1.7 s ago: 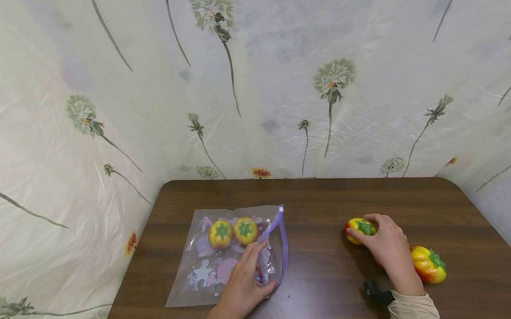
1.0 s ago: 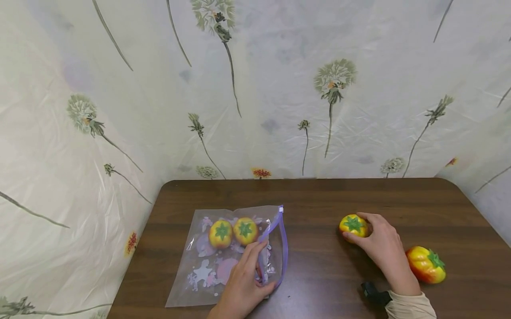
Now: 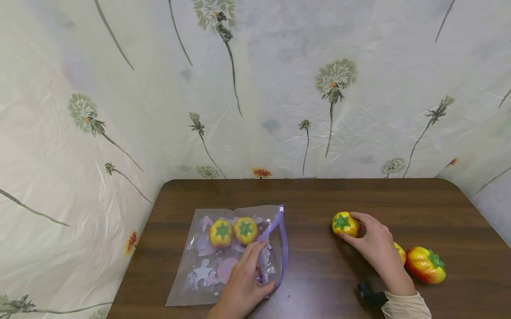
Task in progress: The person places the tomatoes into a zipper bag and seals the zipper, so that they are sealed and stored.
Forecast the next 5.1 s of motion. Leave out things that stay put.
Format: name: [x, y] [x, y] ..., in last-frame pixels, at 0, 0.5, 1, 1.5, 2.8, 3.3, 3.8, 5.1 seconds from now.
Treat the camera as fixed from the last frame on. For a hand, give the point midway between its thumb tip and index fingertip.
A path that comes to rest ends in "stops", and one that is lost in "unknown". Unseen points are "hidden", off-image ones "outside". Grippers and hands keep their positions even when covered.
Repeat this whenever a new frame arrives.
yellow-red tomato: [346, 225] [336, 227] [322, 230] [306, 234] [271, 239] [269, 241] [261, 238] [244, 239]
right hand: [351, 222] [342, 223] [330, 226] [314, 230] [279, 237] [281, 240] [275, 238] [262, 235]

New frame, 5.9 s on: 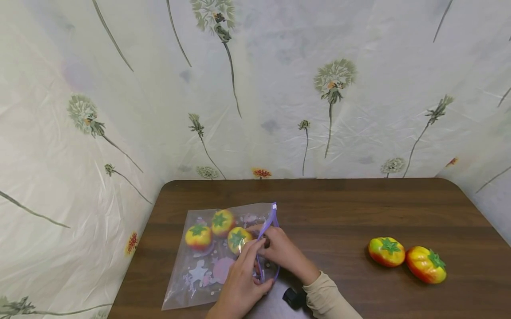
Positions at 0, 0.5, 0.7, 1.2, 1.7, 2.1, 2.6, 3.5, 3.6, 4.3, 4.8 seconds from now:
yellow-red tomato: [386, 252] [386, 252] [386, 252] [386, 252] [386, 252] [386, 252] [386, 252] [386, 252] [386, 251] [376, 246] [358, 246]
right hand: [260, 235] [262, 235] [263, 236] [265, 239] [272, 242] [292, 241] [327, 238] [389, 239] [391, 241] [379, 242] [362, 241]

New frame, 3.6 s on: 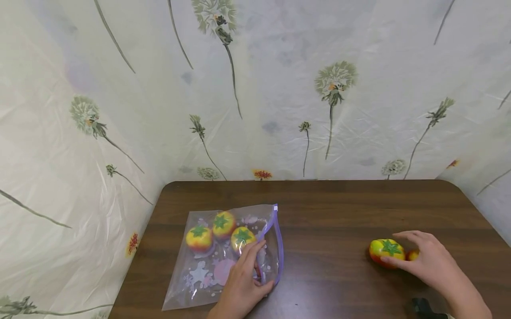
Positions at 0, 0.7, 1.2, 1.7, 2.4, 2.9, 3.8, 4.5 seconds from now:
yellow-red tomato: [386, 253] [376, 248] [358, 247] [335, 248] [303, 246] [282, 245] [267, 251] [259, 239]
right hand: [392, 243] [380, 244] [363, 243] [343, 244] [313, 241] [293, 241] [280, 246] [274, 238]

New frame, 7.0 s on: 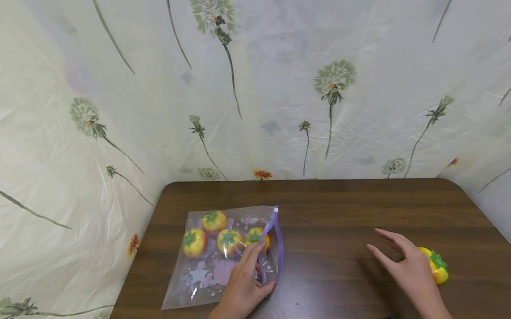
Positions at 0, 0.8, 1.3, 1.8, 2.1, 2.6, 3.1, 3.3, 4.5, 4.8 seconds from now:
yellow-red tomato: [431, 265] [427, 260] [419, 254] [413, 248] [408, 247] [374, 244] [331, 243] [318, 243] [271, 245] [264, 245]
right hand: [377, 236] [429, 247] [423, 244] [420, 244] [414, 245] [383, 241] [340, 241] [328, 240] [280, 241] [276, 242]

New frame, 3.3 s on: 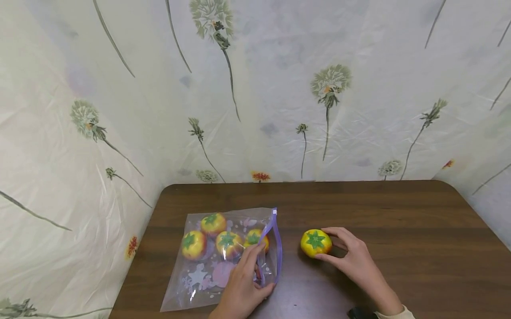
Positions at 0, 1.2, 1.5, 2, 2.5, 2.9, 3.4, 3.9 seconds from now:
yellow-red tomato: [315, 244] [269, 246] [263, 246] [259, 247] [251, 243] [249, 243] [247, 245] [250, 248]
right hand: [326, 241] [278, 242] [274, 243] [275, 243] [271, 242] stops

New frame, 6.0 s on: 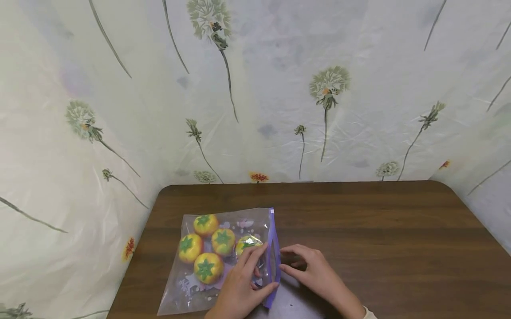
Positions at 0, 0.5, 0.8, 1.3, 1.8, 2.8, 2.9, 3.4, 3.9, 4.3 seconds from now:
clear zipper bag with purple seal: [221, 261] [223, 262] [223, 262] [225, 264] [227, 265] [238, 267] [244, 263] [265, 256] [265, 245] [266, 244]
yellow-red tomato: [190, 248] [190, 248] [190, 248] [190, 248] [192, 257] [196, 274] [201, 280] [255, 297] [262, 286] [260, 286]
yellow-red tomato: [205, 225] [205, 225] [205, 225] [205, 225] [205, 225] [208, 249] [207, 253] [232, 274] [236, 269] [234, 267]
yellow-red tomato: [208, 268] [208, 268] [208, 268] [208, 268] [208, 268] [222, 287] [231, 290] [287, 283] [291, 271] [288, 272]
yellow-red tomato: [223, 242] [223, 242] [223, 242] [223, 242] [223, 242] [227, 255] [232, 258] [261, 263] [264, 256] [262, 254]
yellow-red tomato: [248, 247] [248, 247] [248, 247] [248, 247] [248, 247] [255, 248] [257, 245] [271, 233] [276, 230] [285, 239]
left hand: [283, 259] [279, 251] [271, 239] [268, 211] [272, 209] [258, 205] [254, 204] [237, 208] [232, 201] [231, 199]
right hand: [287, 256] [294, 273] [297, 286] [283, 305] [278, 304] [301, 287] [309, 275] [324, 213] [322, 199] [321, 200]

